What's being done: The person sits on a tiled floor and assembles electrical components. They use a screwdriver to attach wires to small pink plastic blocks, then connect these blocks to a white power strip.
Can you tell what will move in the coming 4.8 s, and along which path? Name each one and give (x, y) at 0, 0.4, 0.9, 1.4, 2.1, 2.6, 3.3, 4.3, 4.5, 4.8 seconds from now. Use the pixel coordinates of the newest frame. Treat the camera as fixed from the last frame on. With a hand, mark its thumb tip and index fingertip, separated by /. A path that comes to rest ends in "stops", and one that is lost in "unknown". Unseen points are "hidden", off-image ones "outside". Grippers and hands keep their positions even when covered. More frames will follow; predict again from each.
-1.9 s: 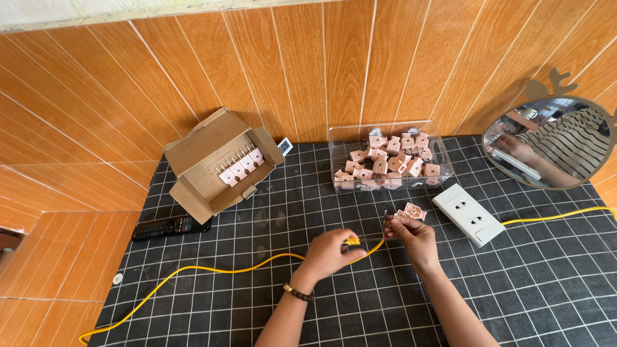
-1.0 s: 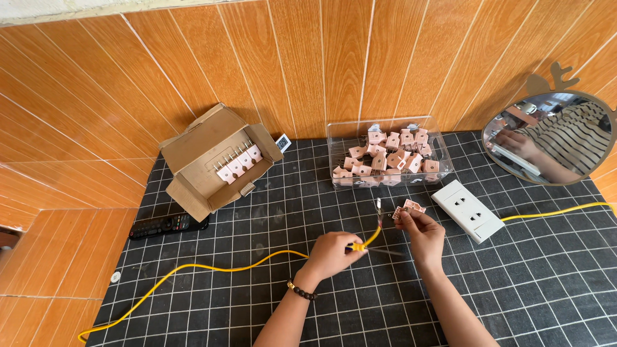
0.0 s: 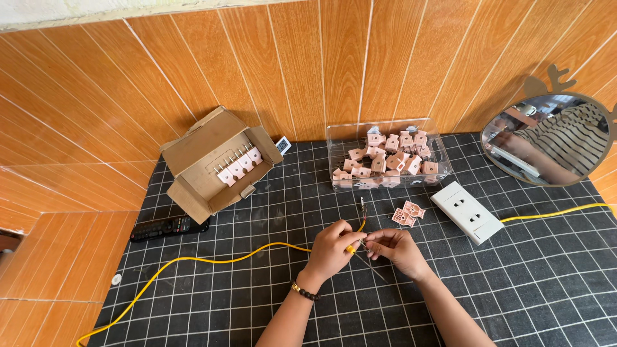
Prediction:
yellow and blue screwdriver: (351, 250) (351, 253) (349, 253) (349, 253) (350, 252) (349, 253) (339, 247) (332, 245) (337, 248) (341, 250)
pink plug body half: (403, 218) (403, 218) (403, 218) (402, 220) (403, 219) (413, 219) (400, 223) (389, 233) (377, 242) (377, 244)
pink plug cover half: (414, 210) (414, 210) (411, 209) (410, 212) (408, 214) (407, 221) (403, 233) (390, 248) stops
right hand: (366, 245)/(364, 239) (372, 244)/(369, 237) (403, 218)/(406, 209) (402, 225)/(406, 215) (403, 225)/(410, 221) (413, 225)/(417, 218) (398, 231)/(406, 206) (398, 231)/(390, 229) (375, 249)/(371, 237) (374, 253)/(368, 246)

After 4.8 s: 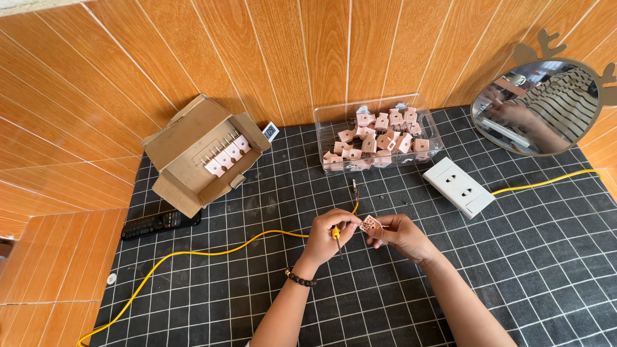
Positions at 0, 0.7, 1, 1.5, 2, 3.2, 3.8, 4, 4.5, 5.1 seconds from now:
yellow and blue screwdriver: (335, 233) (340, 236) (340, 235) (338, 232) (342, 209) (353, 219) (356, 220) (358, 222) (356, 219) (354, 216)
pink plug body half: (371, 225) (369, 229) (369, 229) (368, 225) (391, 200) (396, 198) stops
metal plug pin: (362, 226) (364, 228) (364, 228) (362, 223) (387, 193) stops
left hand: (356, 223)/(361, 221) (358, 226)/(363, 224) (357, 225)/(362, 223) (356, 223)/(360, 216) (346, 212)/(344, 205) (353, 222)/(352, 217) (357, 221)/(358, 217) (359, 223)/(358, 219) (355, 220)/(355, 218) (355, 219)/(355, 214)
right hand: (369, 234)/(362, 228) (363, 238)/(357, 228) (363, 237)/(358, 226) (361, 232)/(359, 221) (385, 201)/(385, 193) (390, 201)/(386, 198) (387, 201)/(388, 194) (388, 199)/(390, 192) stops

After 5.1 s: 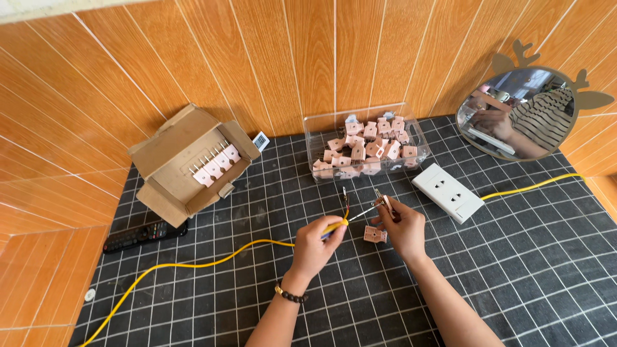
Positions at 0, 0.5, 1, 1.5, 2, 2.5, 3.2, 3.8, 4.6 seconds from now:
left hand: (344, 226)/(345, 221) (337, 224)/(344, 215) (334, 221)/(337, 213) (340, 224)/(344, 208) (333, 225)/(333, 206) (336, 225)/(338, 213) (340, 229)/(348, 219) (337, 229)/(348, 218) (343, 228)/(343, 211)
right hand: (379, 206)/(382, 195) (382, 209)/(380, 199) (379, 211)/(382, 199) (378, 209)/(382, 199) (378, 212)/(375, 206) (378, 210)/(382, 198) stops

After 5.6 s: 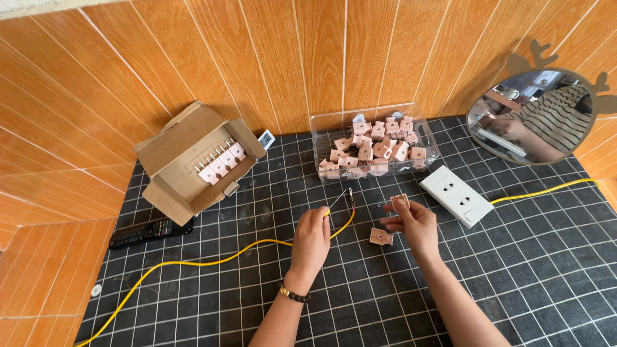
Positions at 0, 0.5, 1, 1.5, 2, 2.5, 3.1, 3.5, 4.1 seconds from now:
yellow and blue screwdriver: (327, 212) (349, 224) (346, 221) (360, 243) (355, 237) (365, 251) (361, 263) (366, 257) (365, 250)
metal plug pin: (350, 192) (350, 192) (350, 192) (350, 192) (350, 192) (377, 209) (371, 227) (376, 216) (386, 205)
left hand: (325, 218)/(327, 209) (346, 230)/(351, 220) (346, 227)/(342, 219) (353, 248)/(350, 241) (351, 239)/(346, 232) (358, 250)/(358, 243) (359, 267)/(355, 258) (362, 256)/(360, 250) (360, 251)/(365, 240)
right hand: (397, 199)/(390, 202) (392, 201)/(381, 200) (397, 206)/(402, 207) (400, 205)/(409, 197) (391, 213)/(378, 226) (380, 212)/(371, 214) (385, 213)/(382, 207) (375, 215)/(370, 213) (386, 207)/(379, 202)

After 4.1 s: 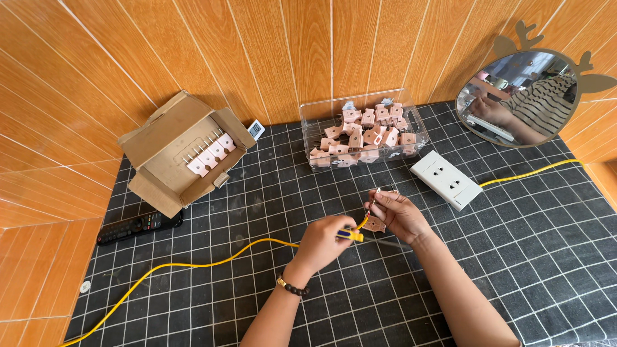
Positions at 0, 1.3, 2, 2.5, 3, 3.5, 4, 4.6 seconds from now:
yellow and blue screwdriver: (357, 236) (332, 208) (335, 212) (333, 212) (330, 211) (328, 215) (341, 227) (336, 233)
yellow cable with stripped end: (204, 265) (212, 270) (213, 269) (212, 271) (211, 271) (194, 247) stops
metal plug pin: (377, 193) (375, 194) (376, 195) (376, 195) (375, 194) (388, 187) (351, 218) (355, 220)
left hand: (352, 238)/(356, 227) (329, 212)/(335, 205) (332, 209)/(336, 210) (335, 212)/(336, 208) (340, 214)/(334, 216) (330, 220)/(328, 216) (345, 222)/(351, 216) (344, 223)/(349, 217)
right hand: (377, 195)/(370, 190) (375, 193)/(372, 192) (374, 195)/(374, 194) (373, 196)/(373, 194) (374, 195)/(373, 193) (393, 182)/(387, 182) (354, 220)/(351, 211) (391, 193)/(397, 185)

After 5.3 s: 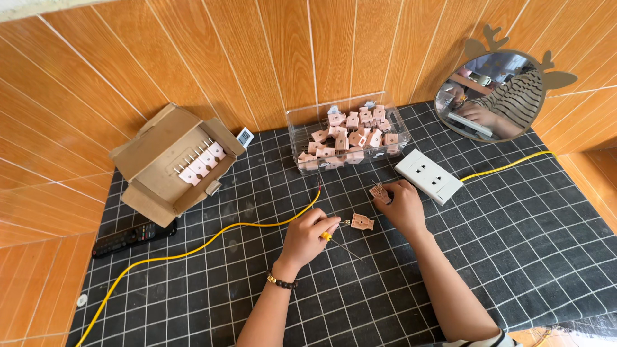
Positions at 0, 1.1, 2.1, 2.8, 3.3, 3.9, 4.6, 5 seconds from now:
yellow and blue screwdriver: (327, 236) (321, 230) (321, 232) (324, 209) (325, 210) stops
pink plug body half: (380, 194) (346, 214) (346, 217) (367, 184) (364, 183) (366, 182) stops
metal plug pin: (344, 223) (337, 217) (339, 220) (362, 188) (360, 191) (362, 189) stops
left hand: (335, 225)/(339, 222) (331, 219)/(334, 215) (332, 223)/(336, 215) (326, 214)/(325, 205) (325, 213)/(326, 206) (325, 213)/(325, 208) (327, 209)/(329, 198) (330, 212)/(330, 204)
right hand: (373, 197)/(382, 189) (341, 226)/(336, 214) (339, 223)/(336, 218) (365, 191)/(363, 185) (363, 198)/(360, 191) (364, 199)/(364, 190) (365, 193)/(364, 187) (366, 192)/(366, 185)

